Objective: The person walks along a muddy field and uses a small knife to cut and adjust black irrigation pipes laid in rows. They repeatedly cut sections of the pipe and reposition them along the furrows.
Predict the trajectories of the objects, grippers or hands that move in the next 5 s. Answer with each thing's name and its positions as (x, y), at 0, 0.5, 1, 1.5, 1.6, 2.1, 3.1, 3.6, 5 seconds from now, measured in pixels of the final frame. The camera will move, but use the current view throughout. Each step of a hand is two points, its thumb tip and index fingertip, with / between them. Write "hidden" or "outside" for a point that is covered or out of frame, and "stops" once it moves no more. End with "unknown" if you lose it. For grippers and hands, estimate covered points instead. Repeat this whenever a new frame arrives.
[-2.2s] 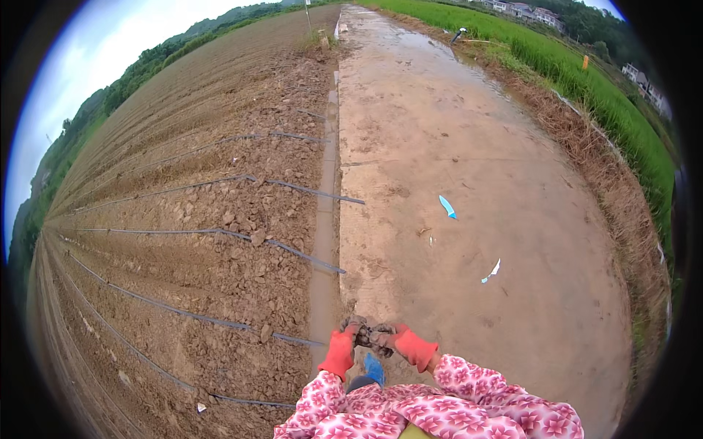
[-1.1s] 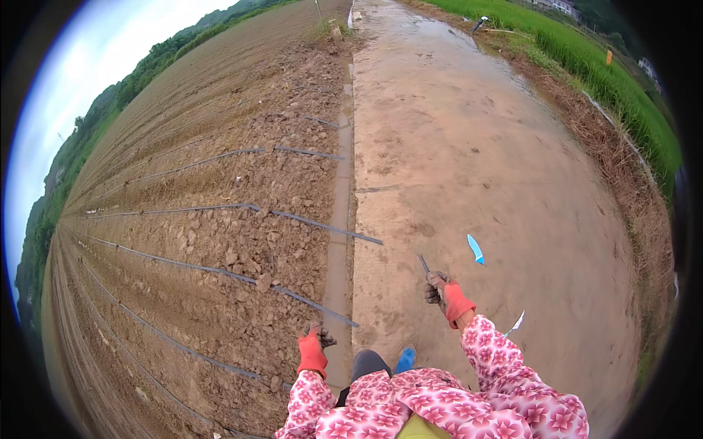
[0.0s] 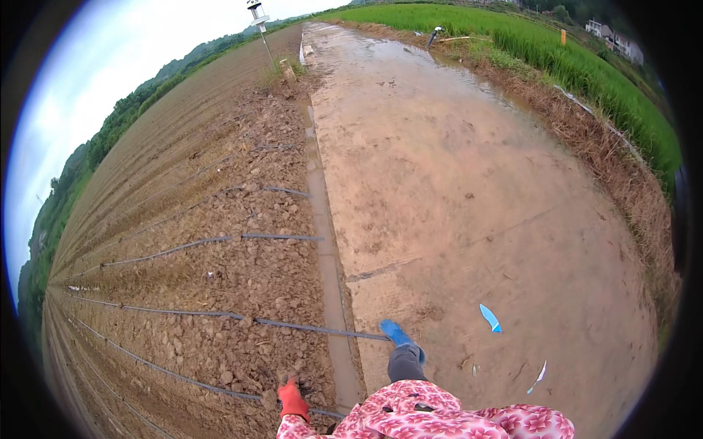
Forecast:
left hand: (291, 375)/(292, 374) (271, 338)/(271, 340) (283, 313)/(286, 315) (289, 344)/(287, 340) (285, 352)/(284, 348) outside outside unknown
right hand: (455, 395)/(457, 395) (395, 188)/(396, 188) (322, 227)/(324, 230) (280, 325)/(279, 320) (272, 330)/(272, 326) (299, 358)/(308, 356) outside outside outside

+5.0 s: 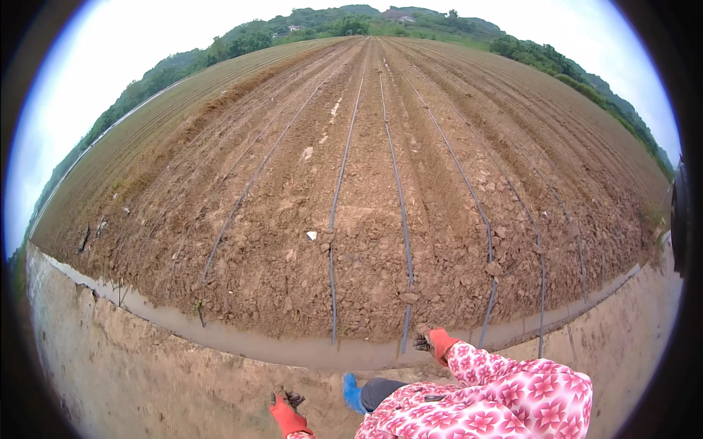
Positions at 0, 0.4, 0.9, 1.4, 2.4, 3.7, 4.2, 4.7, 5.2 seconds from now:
long black irrigation tape: (332, 223) (332, 223) (332, 223) (332, 223) (332, 223) (332, 223) (332, 223) (332, 258) (333, 258)
left hand: (276, 390)/(278, 386) (228, 383)/(230, 382) (227, 367)/(230, 367) (231, 318)/(234, 320) (275, 335)/(279, 336) (322, 320)/(320, 322) (335, 298)/(326, 298) (338, 305)/(330, 302) (336, 306)/(331, 304)
right hand: (418, 325)/(416, 329) (365, 317)/(364, 323) (339, 298)/(340, 302) (370, 334)/(371, 335) (408, 322)/(406, 324) (363, 329)/(368, 330) (364, 300)/(369, 298) (353, 266)/(357, 257) (353, 262)/(356, 260)

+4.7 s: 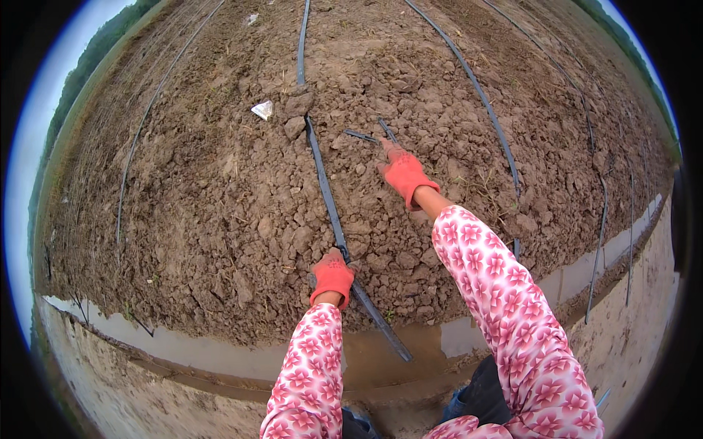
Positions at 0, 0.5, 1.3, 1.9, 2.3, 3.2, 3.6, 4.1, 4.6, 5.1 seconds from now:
long black irrigation tape: (315, 151) (312, 147) (307, 137) (301, 134) (306, 98) (333, 13) (346, 52) (350, 14) (340, 58) (403, 23)
short black tape offcut: (360, 136) (357, 136) (372, 286) (417, 258) (416, 256) (362, 7) (377, 167) (409, 4) (356, 166) (486, 95)
left hand: (356, 268)/(334, 261) (351, 267)/(336, 263) (348, 252)/(333, 254) (320, 240)/(318, 243) (304, 234)/(311, 241) (367, 261)/(356, 238) (388, 301)/(382, 291) (388, 311)/(381, 287) (372, 278)/(364, 264) (453, 295)/(438, 266)
right hand: (379, 163)/(384, 137) (368, 152)/(374, 146) (390, 318)/(385, 307) (422, 280)/(419, 279) (422, 277)/(420, 282) (357, 79)/(333, 93) (381, 212)/(379, 215) (383, 156)/(381, 153) (361, 199)/(363, 210) (463, 183)/(463, 183)

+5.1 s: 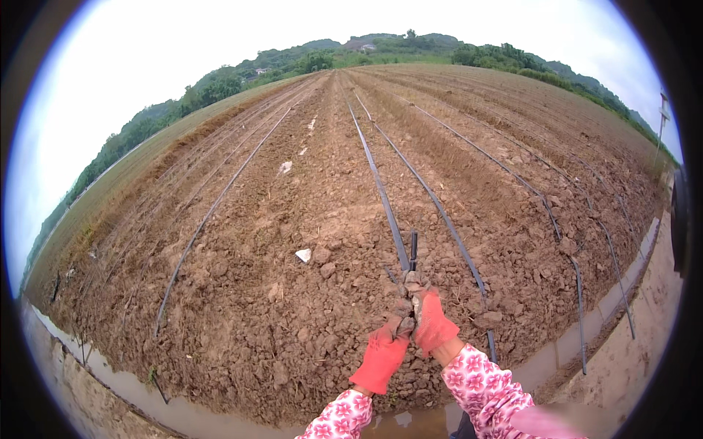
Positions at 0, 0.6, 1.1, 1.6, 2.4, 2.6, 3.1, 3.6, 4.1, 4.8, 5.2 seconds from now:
long black irrigation tape: (390, 214) (460, 215) (461, 228) (401, 196) (485, 92) (525, 73) (537, 52) (557, 58) (566, 38) (592, 52) (579, 58)
short black tape offcut: (414, 250) (498, 256) (490, 267) (424, 238) (534, 171) (566, 137) hidden hidden hidden hidden hidden
left hand: (409, 329)/(404, 321) (487, 324)/(483, 318) (488, 328)/(483, 325) (422, 319)/(421, 323) (549, 236)/(537, 253) (596, 189)/(591, 209) (613, 152)/(608, 167) (629, 151)/(623, 163) (642, 126)/(639, 137) (658, 136)/(650, 148) (658, 138)/(650, 147)
right hand: (407, 285)/(408, 285) (492, 287)/(490, 286) (490, 294)/(491, 294) (426, 269)/(427, 266) (540, 174)/(537, 186) (572, 143)/(570, 154) (587, 120)/(586, 129) (601, 124)/(603, 133) (615, 100)/(617, 107) (633, 109)/(633, 116) (628, 131)/(624, 131)

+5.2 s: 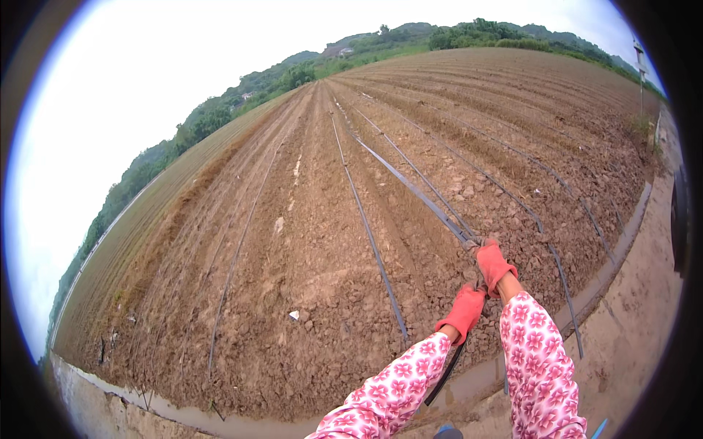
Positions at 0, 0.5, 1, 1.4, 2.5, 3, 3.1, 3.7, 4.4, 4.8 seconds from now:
long black irrigation tape: (428, 202) (426, 197) (426, 191) (438, 187) (356, 211) (238, 242) (235, 247) (237, 249) (237, 263) (239, 269)
short black tape offcut: hidden hidden hidden hidden hidden hidden (262, 294) (256, 298) (254, 322) (257, 326)
left hand: (495, 285)/(489, 285) (483, 288)/(478, 286) (487, 284)/(483, 283) (496, 289)/(488, 285) (392, 309)/(395, 307) (257, 348)/(266, 345) (248, 356)/(257, 354) (256, 357)/(262, 358) (257, 371)/(260, 376) (255, 375)/(261, 377)
right hand: (485, 254)/(487, 247) (474, 248)/(478, 247) (478, 246)/(481, 244) (483, 249)/(484, 247) (396, 266)/(398, 267) (277, 304)/(281, 305) (268, 319)/(277, 322) (265, 322)/(267, 325) (261, 341)/(263, 345) (262, 347)/(266, 350)

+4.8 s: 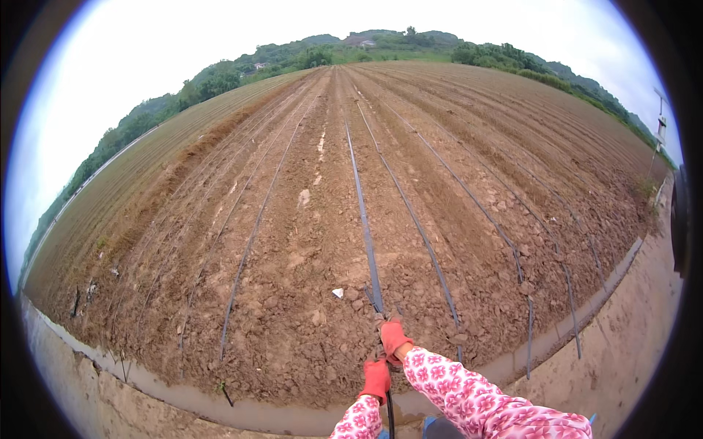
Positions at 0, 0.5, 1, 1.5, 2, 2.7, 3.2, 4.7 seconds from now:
long black irrigation tape: (366, 230) (376, 267) (372, 312) (379, 339) (382, 346) stops
short black tape offcut: (371, 299) (377, 322) (384, 349) (392, 364) (393, 364) (396, 366) (396, 368) (396, 372)
left hand: (382, 355)/(380, 358) (386, 361)/(383, 363) (384, 370)/(385, 375) stops
right hand: (377, 323)/(379, 326) (383, 338)/(383, 338) (392, 360)/(392, 357) (401, 369)/(401, 368) (400, 367)/(402, 363) (405, 368)/(405, 365) stops

